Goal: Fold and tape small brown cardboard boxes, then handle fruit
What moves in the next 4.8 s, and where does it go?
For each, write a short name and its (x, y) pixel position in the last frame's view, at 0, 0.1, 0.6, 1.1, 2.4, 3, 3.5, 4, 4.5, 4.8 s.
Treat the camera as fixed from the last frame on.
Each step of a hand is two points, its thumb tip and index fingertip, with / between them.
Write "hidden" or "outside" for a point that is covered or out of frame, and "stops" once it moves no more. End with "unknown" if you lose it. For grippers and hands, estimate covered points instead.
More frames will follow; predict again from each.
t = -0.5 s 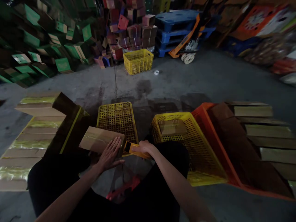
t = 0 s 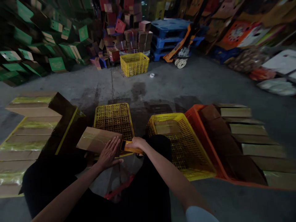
small brown cardboard box: (99, 142) (99, 142) (99, 142) (101, 138) (113, 136) (110, 140) stops
yellow-orange tape dispenser: (132, 148) (132, 147) (129, 131) (122, 121) (117, 122) stops
left hand: (122, 159)/(120, 140) (122, 159)/(120, 140) (123, 156)/(120, 138) (125, 152)/(122, 135) (94, 142)/(89, 140) (110, 149)/(110, 139) (109, 153)/(106, 140) (105, 153)/(96, 140) (107, 154)/(104, 140) (110, 155)/(104, 140)

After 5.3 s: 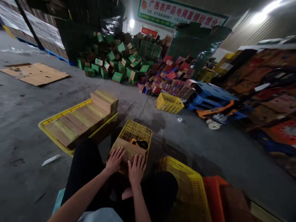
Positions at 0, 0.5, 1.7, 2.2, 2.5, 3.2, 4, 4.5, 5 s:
left hand: (120, 165)/(126, 151) (124, 154)/(125, 144) (119, 152)/(122, 144) (117, 153)/(120, 145) (118, 153)/(118, 144) (126, 159)/(126, 149) (119, 155)/(119, 146) (120, 151)/(117, 141) (123, 164)/(125, 152)
right hand: (130, 162)/(137, 156) (130, 158)/(135, 152) (123, 154)/(124, 147) (119, 153)/(120, 145) (127, 156)/(130, 148) (126, 162)/(129, 153) (139, 162)/(143, 157) (143, 160)/(145, 157) (127, 163)/(132, 155)

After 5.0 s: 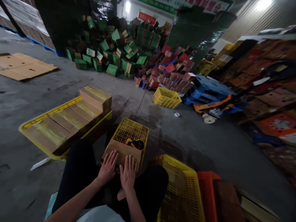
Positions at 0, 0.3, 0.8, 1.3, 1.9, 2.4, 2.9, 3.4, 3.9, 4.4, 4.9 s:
left hand: (116, 166)/(118, 154) (114, 165)/(119, 155) (113, 159)/(116, 149) (116, 154)/(120, 146) (116, 153)/(116, 144) (124, 159)/(124, 148) (119, 159)/(120, 148) (121, 164)/(121, 151) (120, 164)/(120, 151) (119, 164)/(119, 152) (119, 161)/(119, 148)
right hand: (121, 165)/(127, 156) (117, 164)/(122, 155) (116, 160)/(121, 151) (117, 155)/(121, 147) (128, 157)/(133, 149) (123, 158)/(124, 149) (126, 159)/(132, 151) (123, 162)/(129, 153) unknown

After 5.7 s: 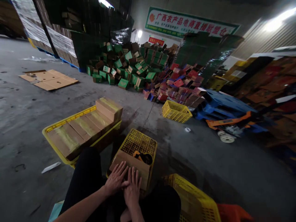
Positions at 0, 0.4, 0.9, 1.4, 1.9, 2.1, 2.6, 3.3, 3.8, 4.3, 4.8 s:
small brown cardboard box: (131, 169) (130, 170) (130, 170) (131, 171) (129, 171) stops
left hand: (128, 183)/(129, 167) (126, 186)/(128, 170) (118, 177)/(120, 165) (113, 180)/(117, 170) (112, 180)/(116, 168) (116, 177)/(118, 166) (123, 178)/(125, 165) (134, 192)/(140, 179) (130, 196)/(139, 178) (129, 192)/(138, 179) (122, 190)/(133, 177)
right hand: (127, 180)/(129, 169) (125, 184)/(127, 172) (120, 178)/(124, 168) (109, 168)/(114, 158) (115, 170)/(121, 159) (121, 174)/(126, 163) (137, 176)/(144, 168) (139, 189)/(146, 182) (142, 184)/(146, 177) (139, 179)/(146, 172) (137, 179)/(145, 172)

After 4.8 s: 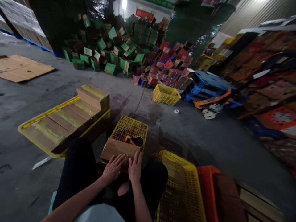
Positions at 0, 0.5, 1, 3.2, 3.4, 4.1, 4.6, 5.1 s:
small brown cardboard box: (120, 154) (121, 153) (121, 152) (127, 153) (131, 155) stops
left hand: (116, 169)/(126, 158) (107, 165)/(113, 153) (105, 162)/(108, 150) (132, 172)/(138, 158) (136, 176)/(144, 161) (128, 163)/(129, 149) (127, 159)/(131, 149) (123, 155)/(128, 146)
right hand: (130, 159)/(137, 152) (122, 161)/(127, 152) (124, 163)/(129, 154) unknown

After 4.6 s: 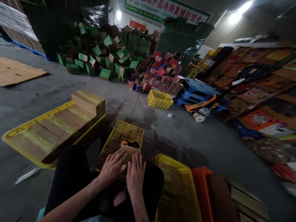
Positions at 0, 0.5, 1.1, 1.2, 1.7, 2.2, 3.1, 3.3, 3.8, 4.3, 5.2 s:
left hand: (124, 165)/(127, 154) (120, 160)/(124, 151) (118, 171)/(124, 164) (118, 172)/(124, 164) (117, 170)/(122, 161) (126, 180)/(131, 167) (127, 178)/(131, 167) (127, 177)/(132, 166) (127, 170)/(131, 158) (129, 166)/(133, 155) (121, 173)/(123, 160)
right hand: (129, 164)/(133, 154) (123, 164)/(126, 153) (118, 159)/(120, 150) (117, 161)/(119, 151) (129, 176)/(132, 163) (127, 178)/(130, 165) (130, 170)/(129, 159) (132, 167)/(132, 156) (142, 161)/(142, 154) (138, 154)/(139, 147) (140, 163)/(140, 158)

